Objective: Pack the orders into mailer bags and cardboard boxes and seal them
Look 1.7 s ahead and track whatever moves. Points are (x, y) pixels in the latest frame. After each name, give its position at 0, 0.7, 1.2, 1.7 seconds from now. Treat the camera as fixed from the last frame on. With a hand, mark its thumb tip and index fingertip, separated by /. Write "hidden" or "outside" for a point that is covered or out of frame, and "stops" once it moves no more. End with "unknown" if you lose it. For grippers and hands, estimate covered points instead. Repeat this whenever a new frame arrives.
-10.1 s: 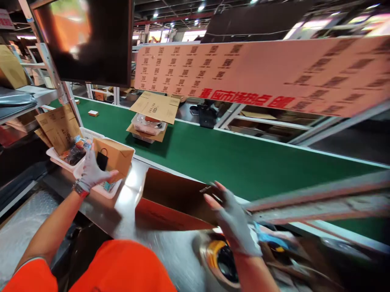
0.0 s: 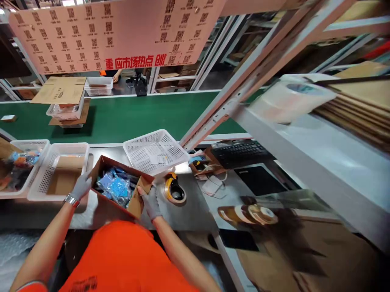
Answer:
bagged blue items: (118, 186) (111, 190) (104, 195) (112, 199)
left hand: (93, 181)/(98, 173) (92, 192)/(99, 179) (92, 197)/(101, 183) (103, 214)/(102, 199)
right hand: (142, 189)/(147, 183) (116, 200)/(115, 183) (102, 201)/(99, 188) (111, 198)/(108, 192)

